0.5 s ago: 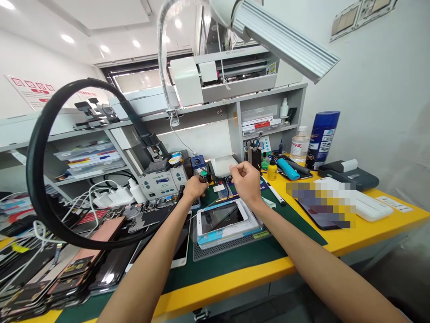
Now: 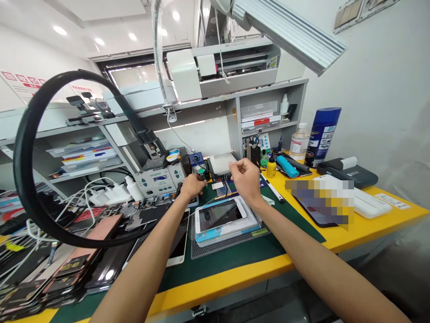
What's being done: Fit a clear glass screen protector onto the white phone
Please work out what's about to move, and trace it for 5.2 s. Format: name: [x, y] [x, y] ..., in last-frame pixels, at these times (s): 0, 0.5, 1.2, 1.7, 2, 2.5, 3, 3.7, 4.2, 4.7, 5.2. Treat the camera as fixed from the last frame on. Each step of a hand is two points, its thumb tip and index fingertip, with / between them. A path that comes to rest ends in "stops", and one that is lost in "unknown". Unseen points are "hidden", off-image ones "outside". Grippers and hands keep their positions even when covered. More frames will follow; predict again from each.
clear glass screen protector: [224, 182] [224, 182] [224, 185] [223, 185] [223, 185] [223, 185] [224, 200] [229, 211] [230, 209] [217, 215] [215, 219]
left hand: [206, 183]/[203, 181] [206, 183]/[203, 182] [197, 230]/[190, 209] [204, 233]/[194, 209] [203, 232]/[194, 208] [190, 229]/[187, 198] [178, 227]/[178, 198] [171, 251]/[176, 212] [165, 235]/[157, 194] [182, 240]/[196, 216] [191, 252]/[201, 216]
right hand: [231, 163]/[234, 171] [231, 162]/[235, 170] [231, 164]/[238, 179] [233, 164]/[239, 178] [233, 165]/[238, 179] [232, 161]/[229, 169] [217, 175]/[210, 201] [218, 196]/[211, 231] [225, 190]/[215, 207] [215, 228]/[209, 223] [204, 231]/[208, 215]

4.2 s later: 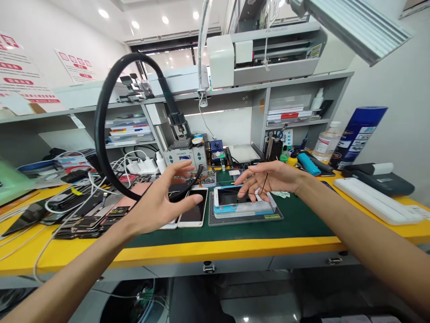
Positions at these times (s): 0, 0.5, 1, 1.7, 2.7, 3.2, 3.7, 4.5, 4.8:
clear glass screen protector: [250, 188] [240, 189] [241, 190] [247, 193] [241, 195] [236, 200] stops
metal tweezers: hidden hidden hidden hidden [285, 171] [293, 167] [302, 157] [244, 156] [244, 151]
white wipe with green stains: [282, 194] [282, 194] [282, 194] [282, 194] [282, 194] [282, 194] [288, 184] [232, 168] [237, 172]
left hand: [198, 195]/[192, 163] [215, 197]/[223, 186] [220, 209]/[226, 188] [240, 205]/[237, 184] [244, 204]/[238, 184] [265, 181]/[260, 177] [294, 179]/[291, 177] [229, 160]/[228, 168] [231, 166]/[232, 167]
right hand: [249, 170]/[237, 184] [241, 195]/[233, 194] [237, 190]/[235, 185] [267, 193]/[276, 200] [282, 168]/[285, 170] [291, 163]/[294, 164] [298, 159]/[299, 156] [234, 164]/[239, 171] [237, 162]/[245, 166]

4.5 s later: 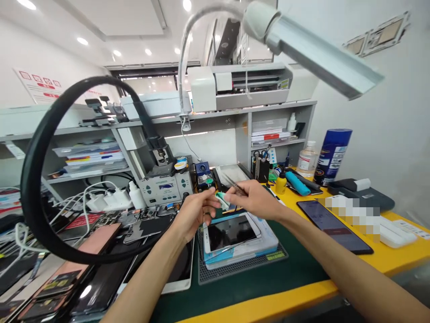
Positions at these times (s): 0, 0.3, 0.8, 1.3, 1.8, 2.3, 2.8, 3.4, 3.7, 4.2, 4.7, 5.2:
metal tweezers: [235, 186] [235, 180] [236, 180] [237, 180] [231, 196] [234, 201] [233, 194] [234, 213] [234, 214] [233, 215] [240, 208] [233, 202]
white wipe with green stains: [222, 200] [229, 207] [231, 208] [214, 201] [216, 199] [218, 197] [195, 187] [217, 205] [218, 208] [207, 196] [211, 201] [215, 204]
left hand: [218, 190]/[217, 199] [222, 200]/[222, 198] [228, 206]/[225, 211] [213, 192]/[212, 198] [213, 190]/[218, 199] [216, 195]/[220, 195] [194, 184]/[195, 189] [216, 202]/[219, 207] [219, 205]/[222, 204] [203, 192]/[203, 191] [209, 198]/[212, 198] [215, 203]/[218, 204]
right hand: [225, 197]/[231, 204] [228, 194]/[238, 198] [232, 195]/[240, 199] [235, 184]/[235, 199] [228, 196]/[233, 214] [228, 201]/[241, 215] [233, 196]/[240, 219] [230, 205]/[234, 241] [229, 205]/[235, 240] [229, 205]/[249, 229] [238, 203]/[249, 227] [232, 201]/[238, 228]

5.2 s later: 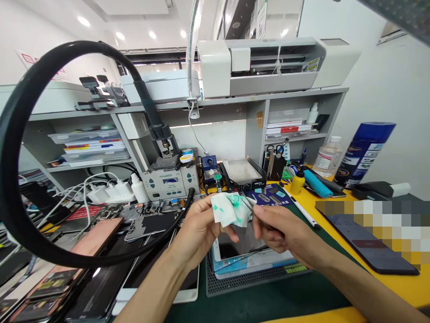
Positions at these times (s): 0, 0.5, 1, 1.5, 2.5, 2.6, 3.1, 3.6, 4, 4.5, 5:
metal tweezers: [254, 207] [256, 202] [259, 207] [259, 210] [258, 206] [258, 205] [257, 213] [254, 214] [264, 212] [258, 218] [260, 218]
white wipe with green stains: [232, 209] [233, 204] [231, 204] [232, 205] [217, 198] [222, 201] [230, 206] [233, 215] [220, 201] [236, 210] [209, 193]
left hand: [233, 207]/[237, 209] [225, 195]/[240, 198] [228, 197]/[242, 201] [234, 212]/[241, 206] [221, 196]/[223, 200] [224, 199]/[227, 204] [234, 205]/[237, 214] [233, 208]/[233, 214] [221, 198]/[224, 206] [238, 208]/[240, 218] [211, 191]/[211, 200]
right hand: [254, 206]/[261, 239] [252, 204]/[258, 231] [250, 209]/[267, 227] [251, 212]/[255, 217] [248, 209]/[263, 227] [249, 209]/[262, 226] [248, 215]/[249, 221] [246, 214]/[255, 243] [262, 208]/[290, 240] [257, 214]/[287, 242] [262, 215]/[295, 238]

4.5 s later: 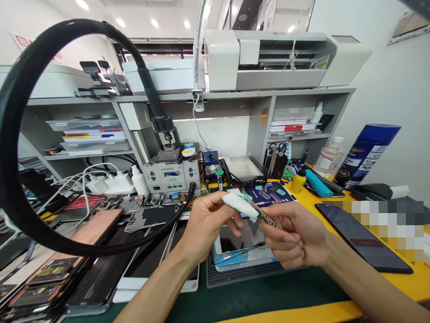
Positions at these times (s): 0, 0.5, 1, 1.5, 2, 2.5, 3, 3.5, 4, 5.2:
metal tweezers: [261, 214] [264, 214] [276, 203] [258, 194] [259, 196] [255, 200] [248, 203] [249, 207] [260, 194] hidden
white wipe with green stains: [241, 205] [213, 187] [231, 197] [228, 195] [228, 195] [231, 197] [232, 198] [239, 203] [202, 183] [236, 205]
left hand: [244, 202]/[245, 212] [215, 185]/[216, 194] [232, 194]/[229, 202] [230, 193]/[228, 201] [229, 193]/[228, 200] [231, 193]/[233, 200] [233, 197]/[237, 206] [234, 196]/[236, 206] [202, 179]/[202, 188] [235, 200]/[239, 201]
right hand: [261, 210]/[291, 238] [266, 210]/[299, 234] [273, 199]/[312, 234] [262, 197]/[256, 207] [261, 198]/[258, 209] [256, 202]/[250, 213] [252, 211]/[247, 216] [251, 213]/[246, 217] [265, 196]/[258, 209] [250, 204]/[249, 203]

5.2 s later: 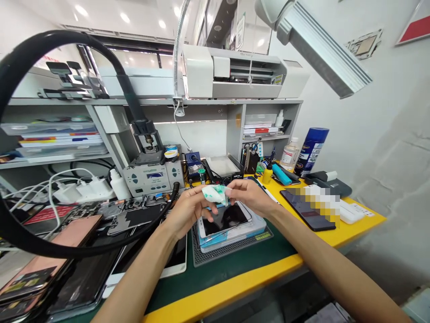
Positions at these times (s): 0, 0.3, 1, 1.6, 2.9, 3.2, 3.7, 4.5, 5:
white wipe with green stains: [215, 194] [240, 184] [230, 194] [223, 196] [222, 196] [225, 200] [224, 199] [222, 204] [200, 193]
left hand: [214, 190]/[217, 190] [193, 180]/[201, 180] [215, 184]/[221, 191] [212, 192]/[211, 185] [214, 194]/[217, 177] [219, 202]/[226, 181] [217, 202]/[224, 179] [222, 191]/[219, 186] [197, 187]/[191, 183]
right hand: [226, 192]/[226, 192] [241, 179]/[246, 180] [241, 197]/[245, 195] [232, 196]/[237, 196] [230, 195]/[233, 197] [228, 194]/[231, 197] [229, 194]/[230, 197] [227, 201]/[229, 204] [237, 184]/[236, 185]

